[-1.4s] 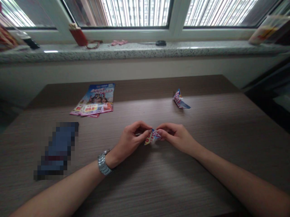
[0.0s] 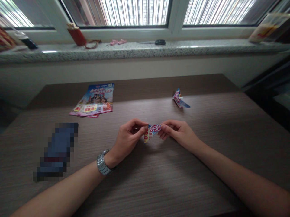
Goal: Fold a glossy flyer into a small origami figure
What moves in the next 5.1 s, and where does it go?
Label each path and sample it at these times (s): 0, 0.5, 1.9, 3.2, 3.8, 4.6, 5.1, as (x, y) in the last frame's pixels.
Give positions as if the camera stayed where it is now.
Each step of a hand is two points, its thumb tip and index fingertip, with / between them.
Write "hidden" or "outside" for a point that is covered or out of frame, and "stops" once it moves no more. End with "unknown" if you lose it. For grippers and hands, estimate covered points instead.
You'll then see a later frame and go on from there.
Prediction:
left hand: (149, 128)/(147, 127) (149, 128)/(148, 127) (149, 129)/(147, 127) (151, 130)/(148, 129) (152, 131)/(149, 129) (152, 130)/(152, 130) (152, 131)/(151, 133)
right hand: (160, 127)/(158, 130) (162, 127)/(160, 131) (161, 127)/(158, 137) (156, 133)/(157, 137) (156, 135)/(158, 139) (158, 133)/(160, 141) (158, 131)/(161, 137)

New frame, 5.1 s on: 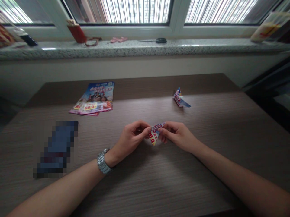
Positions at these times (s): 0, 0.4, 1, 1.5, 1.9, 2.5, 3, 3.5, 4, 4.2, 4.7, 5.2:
right hand: (158, 130)/(161, 136) (161, 126)/(161, 137) (162, 124)/(161, 132) (161, 125)/(160, 131) (157, 131)/(157, 133) (158, 128)/(157, 132) (158, 129)/(158, 135) (156, 133)/(156, 135) (157, 131)/(158, 137) (158, 130)/(157, 137) stops

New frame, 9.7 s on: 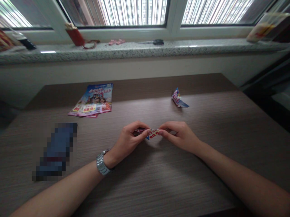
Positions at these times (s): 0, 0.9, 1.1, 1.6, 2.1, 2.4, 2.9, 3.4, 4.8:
small folded colorful flyer: (151, 133) (150, 128) (150, 128) (153, 133) (155, 129) (154, 130) stops
left hand: (151, 131)/(150, 132) (148, 128)/(145, 124) (147, 126)/(143, 125) (150, 131)/(150, 127) (151, 133)/(152, 129) (149, 132)/(150, 129) (152, 135)/(153, 129) (154, 138)/(153, 128) (153, 136)/(153, 125)
right hand: (159, 133)/(159, 134) (159, 130)/(157, 131) (157, 132)/(157, 133) (157, 133)/(155, 135) (158, 129)/(158, 131) (158, 130)/(156, 133) (157, 132)/(154, 130) (155, 134)/(154, 131) (156, 132)/(154, 127)

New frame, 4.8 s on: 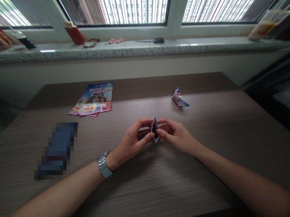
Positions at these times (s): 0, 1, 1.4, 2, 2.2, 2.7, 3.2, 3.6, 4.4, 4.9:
small folded colorful flyer: (155, 130) (155, 128) (154, 129) (154, 128) (154, 129) (154, 131) (154, 134) (153, 136) (152, 141) (153, 144)
left hand: (154, 136)/(154, 124) (149, 132)/(156, 125) (151, 132)/(155, 127) (153, 134)/(155, 129) (152, 134)/(153, 129) (152, 130)/(150, 129) (153, 133)/(153, 131) (153, 132)/(152, 134) (154, 135)/(153, 137) (155, 135)/(153, 137)
right hand: (157, 131)/(154, 127) (161, 128)/(157, 124) (160, 130)/(156, 126) (155, 138)/(156, 127) (155, 138)/(156, 129) (157, 138)/(155, 134) (157, 135)/(157, 137) (156, 136)/(155, 139) (155, 140)/(156, 145) (154, 138)/(158, 146)

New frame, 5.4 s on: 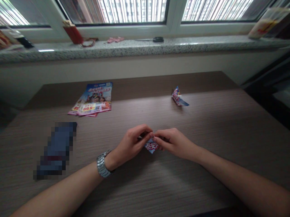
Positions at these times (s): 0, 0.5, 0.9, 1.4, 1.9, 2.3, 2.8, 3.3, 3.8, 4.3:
small folded colorful flyer: (152, 145) (154, 133) (154, 136) (155, 137) (153, 133) (157, 140) (156, 137) (156, 140) (155, 135) (155, 137)
left hand: (153, 136)/(152, 139) (151, 130)/(150, 130) (152, 133)/(152, 135) (153, 134)/(152, 135) (152, 131)/(152, 132) (154, 137)/(154, 138) (154, 135)/(155, 137) (154, 135)/(152, 139) (152, 133)/(152, 136) (152, 133)/(150, 137)
right hand: (154, 140)/(154, 146) (157, 130)/(156, 136) (155, 133)/(154, 134) (156, 133)/(155, 136) (157, 131)/(156, 132) (155, 134)/(155, 134) (158, 129)/(158, 132) stops

